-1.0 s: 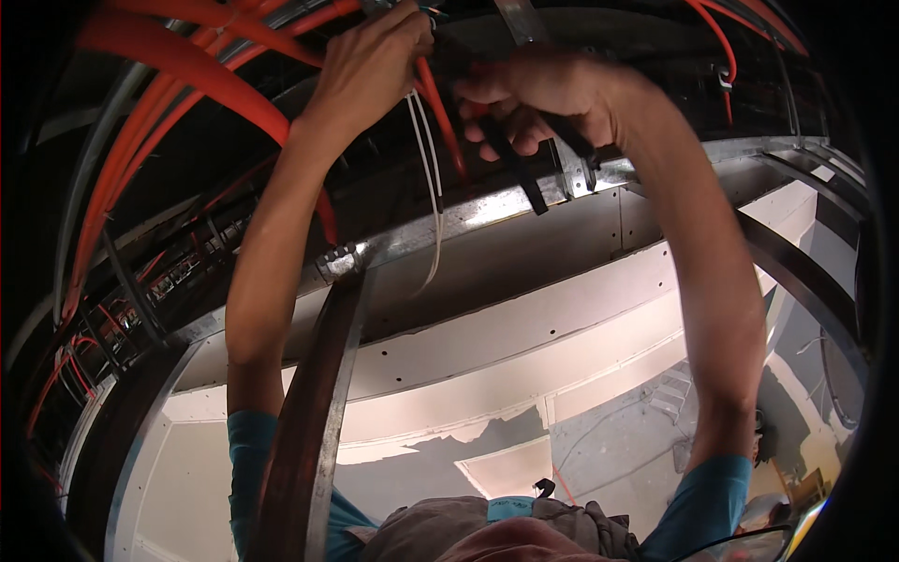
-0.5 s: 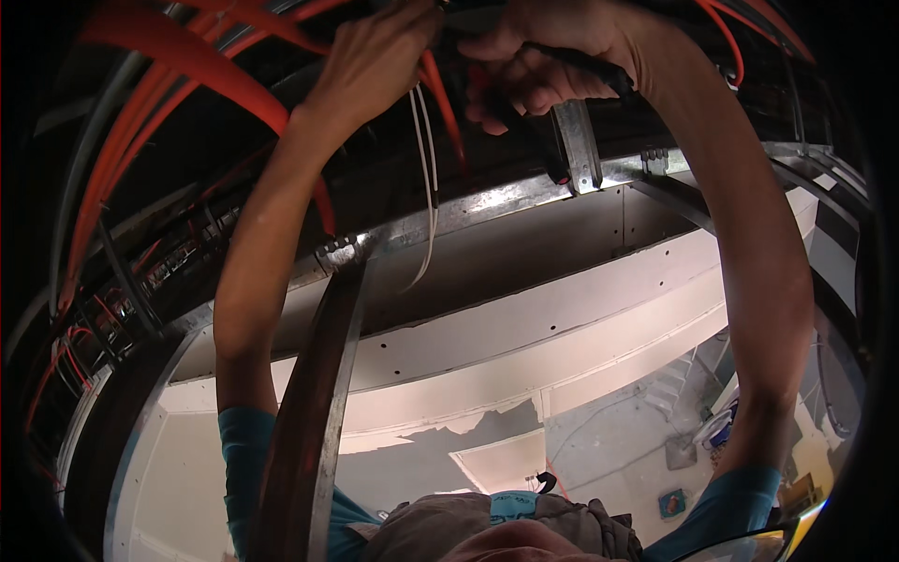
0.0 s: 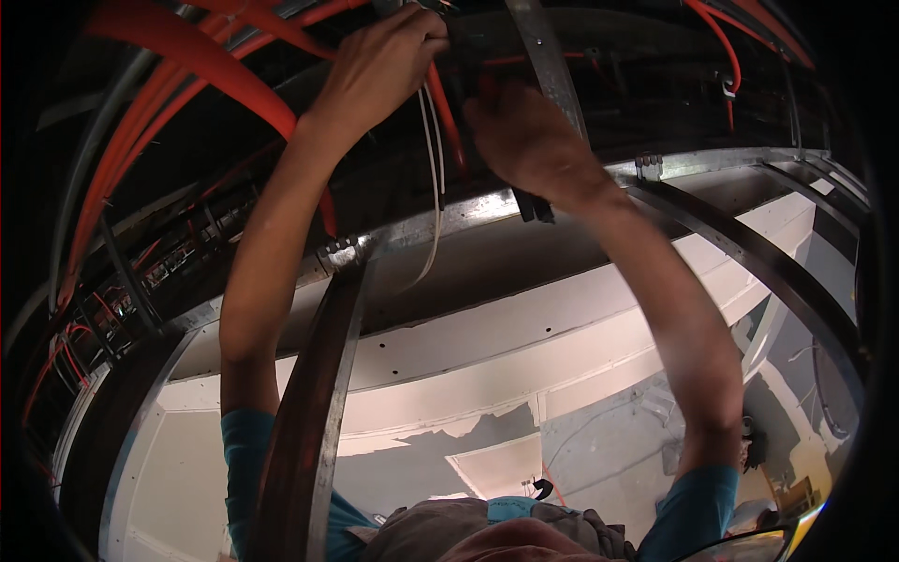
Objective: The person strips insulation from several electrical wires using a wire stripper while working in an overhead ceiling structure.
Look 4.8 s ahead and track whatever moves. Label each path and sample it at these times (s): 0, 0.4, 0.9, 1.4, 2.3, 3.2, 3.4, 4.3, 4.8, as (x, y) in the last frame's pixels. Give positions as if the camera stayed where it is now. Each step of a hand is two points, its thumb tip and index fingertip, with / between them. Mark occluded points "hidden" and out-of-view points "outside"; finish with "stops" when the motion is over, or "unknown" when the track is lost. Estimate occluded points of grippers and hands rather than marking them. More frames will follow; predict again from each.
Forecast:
red and black handled wire stripper pliers: (492, 105) (479, 104) (484, 94) (478, 100) (475, 101) (520, 136) (535, 149) (533, 192) (551, 264)
thin green electrical wire: hidden (437, 33) (446, 30) (439, 31) (448, 32) (450, 42) (453, 42) (463, 68) (446, 67)
pair of white electrical wires: (435, 157) (436, 157) (441, 153) (419, 161) (408, 157) (409, 157) (409, 158) (451, 154) (423, 155)
left hand: (438, 48)/(438, 34) (438, 41)/(432, 32) (468, 72)/(451, 36) (464, 72)/(440, 40) (462, 64)/(438, 50) (441, 57)/(442, 49) (434, 51)/(438, 47) (454, 62)/(461, 61) (428, 61)/(438, 50)
right hand: (465, 134)/(481, 119) (460, 109)/(484, 114) (466, 98)/(479, 112) (457, 100)/(464, 108) (454, 98)/(453, 116) (495, 135)/(496, 141) (516, 151)/(518, 163) (536, 185)/(504, 209) (554, 277)/(520, 277)

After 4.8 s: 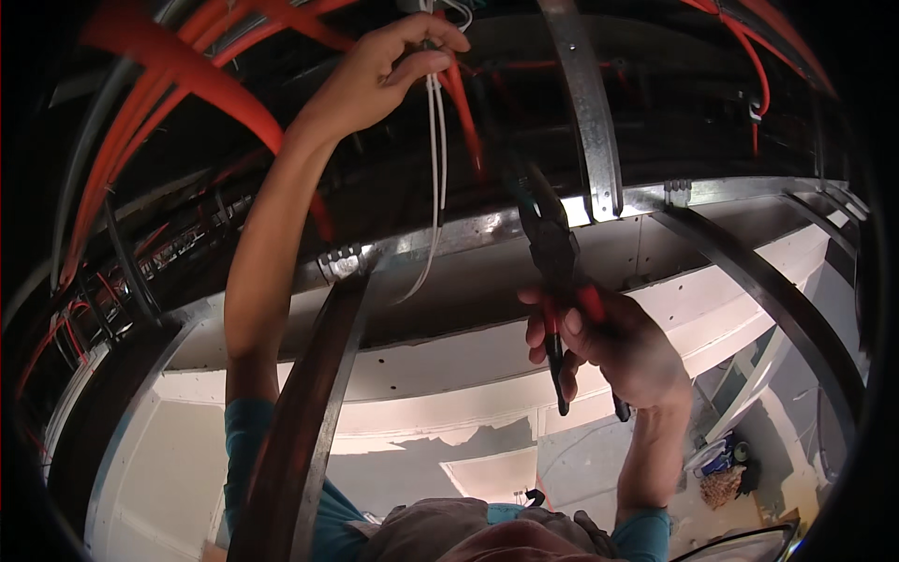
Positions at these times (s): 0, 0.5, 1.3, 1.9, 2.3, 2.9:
red and black handled wire stripper pliers: (567, 292) (545, 197) (552, 157) (526, 177) (524, 167) (527, 169)
left hand: (450, 60)/(461, 49) (443, 57)/(459, 51) (449, 56)/(456, 53) (445, 56)/(452, 54) (442, 56)/(450, 56) (432, 46)/(441, 50)
right hand: (570, 308)/(533, 302) (551, 199)/(513, 209) (559, 182)/(564, 178) (539, 180)/(499, 192) (537, 164)/(490, 182) (522, 164)/(494, 180)

